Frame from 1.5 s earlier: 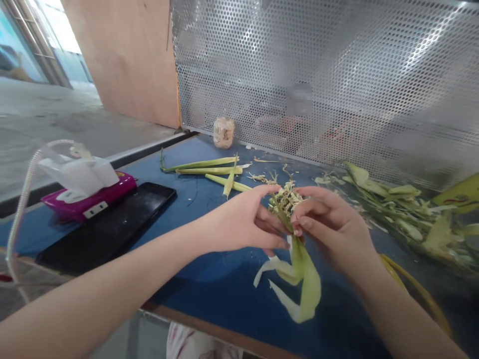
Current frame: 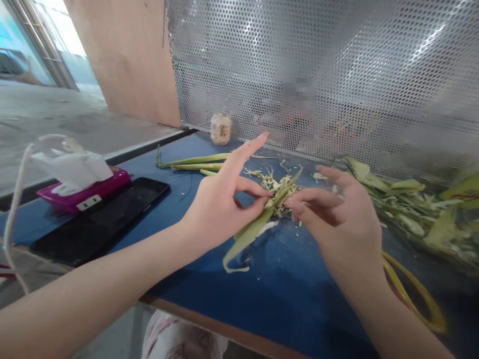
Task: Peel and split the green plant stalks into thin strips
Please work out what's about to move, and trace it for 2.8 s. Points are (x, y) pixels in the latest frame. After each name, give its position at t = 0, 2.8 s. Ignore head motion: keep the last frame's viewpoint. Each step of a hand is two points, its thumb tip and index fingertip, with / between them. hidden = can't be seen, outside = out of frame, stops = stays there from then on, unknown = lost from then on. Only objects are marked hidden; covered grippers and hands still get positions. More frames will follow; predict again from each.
right hand: (293, 202)/(321, 172) (252, 221)/(230, 186)

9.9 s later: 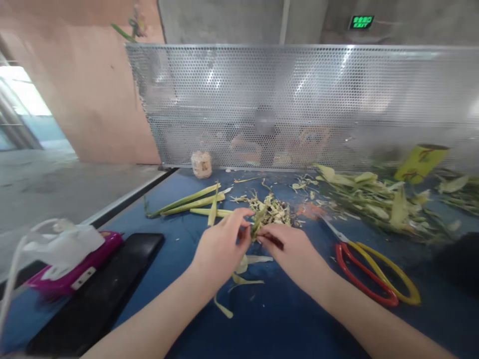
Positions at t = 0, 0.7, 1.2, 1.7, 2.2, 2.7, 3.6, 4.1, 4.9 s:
bunch of long green leaves: (244, 257) (243, 266) (245, 265) (247, 265) (250, 274) (257, 278) (266, 277) (267, 273) (262, 279)
left hand: (243, 230)/(249, 216) (248, 239)/(249, 220) (246, 241)/(250, 216) (249, 242)/(253, 216) (254, 246)/(266, 243) (255, 255)/(269, 249) (254, 245)/(251, 232) (257, 242)/(247, 225) (258, 238)/(253, 222)
right hand: (263, 238)/(256, 243) (254, 240)/(258, 239) (256, 236)/(268, 219) (259, 235)/(268, 216) (267, 244)/(264, 216) (265, 247)/(261, 227) (265, 246)/(258, 218) (265, 243)/(260, 216) (262, 245)/(258, 224)

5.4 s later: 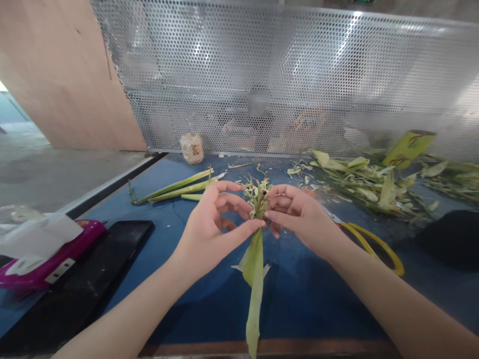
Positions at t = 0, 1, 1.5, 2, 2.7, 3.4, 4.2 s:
bunch of long green leaves: (256, 249) (263, 261) (262, 268) (261, 268) (248, 244) (246, 245) (246, 253)
left hand: (258, 221)/(241, 193) (252, 231)/(259, 226) (256, 237)/(272, 217) (259, 230)/(244, 173) (258, 225)/(240, 187) (249, 218)/(240, 184) (246, 226)/(249, 210)
right hand: (265, 214)/(271, 199) (263, 225)/(267, 206) (268, 231)/(265, 206) (265, 239)/(259, 210) (265, 219)/(269, 213) (262, 222)/(263, 216) (259, 222)/(263, 222)

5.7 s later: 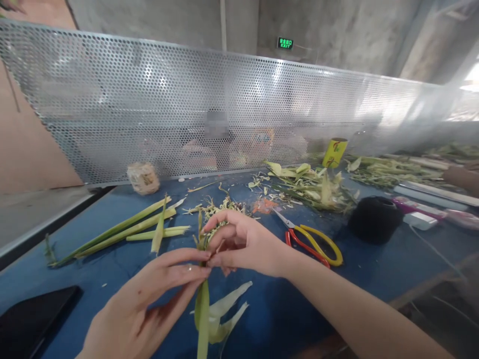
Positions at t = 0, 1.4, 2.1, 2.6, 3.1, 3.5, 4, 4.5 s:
bunch of long green leaves: (203, 296) (204, 321) (208, 334) (210, 320) (214, 309) (215, 315) (216, 312) (226, 302)
left hand: (180, 284)/(204, 278) (197, 283)/(175, 265) (200, 294)/(200, 284) (196, 289)/(176, 283) (195, 279)/(168, 267) (200, 284)/(173, 275) (201, 278)/(201, 277) (204, 266)/(185, 236)
right hand: (211, 268)/(209, 234) (212, 284)/(202, 239) (212, 276)/(198, 243) (208, 275)/(198, 241) (208, 273)/(205, 252) (211, 277)/(204, 249) (210, 279)/(199, 255) (204, 277)/(207, 256)

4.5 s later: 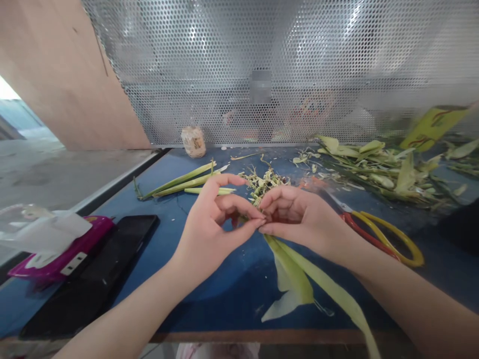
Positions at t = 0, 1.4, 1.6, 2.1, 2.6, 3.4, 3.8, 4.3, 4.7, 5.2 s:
bunch of long green leaves: (285, 257) (285, 244) (284, 244) (251, 238) (248, 252) (259, 245) (262, 245) (269, 243) stops
left hand: (262, 220)/(244, 188) (257, 211)/(229, 161) (256, 212)/(231, 163) (259, 213)/(235, 162) (263, 226)/(259, 180) (258, 213)/(246, 179) (258, 215)/(246, 181) (254, 206)/(246, 180) (261, 215)/(246, 176) (261, 217)/(247, 176)
right hand: (261, 230)/(262, 213) (268, 214)/(263, 219) (268, 215)/(263, 218) (266, 211)/(264, 212) (266, 214)/(266, 214) (268, 211)/(269, 212) (274, 209)/(269, 214) (280, 210)/(268, 217) (271, 211)/(271, 213) (269, 216)/(272, 214)

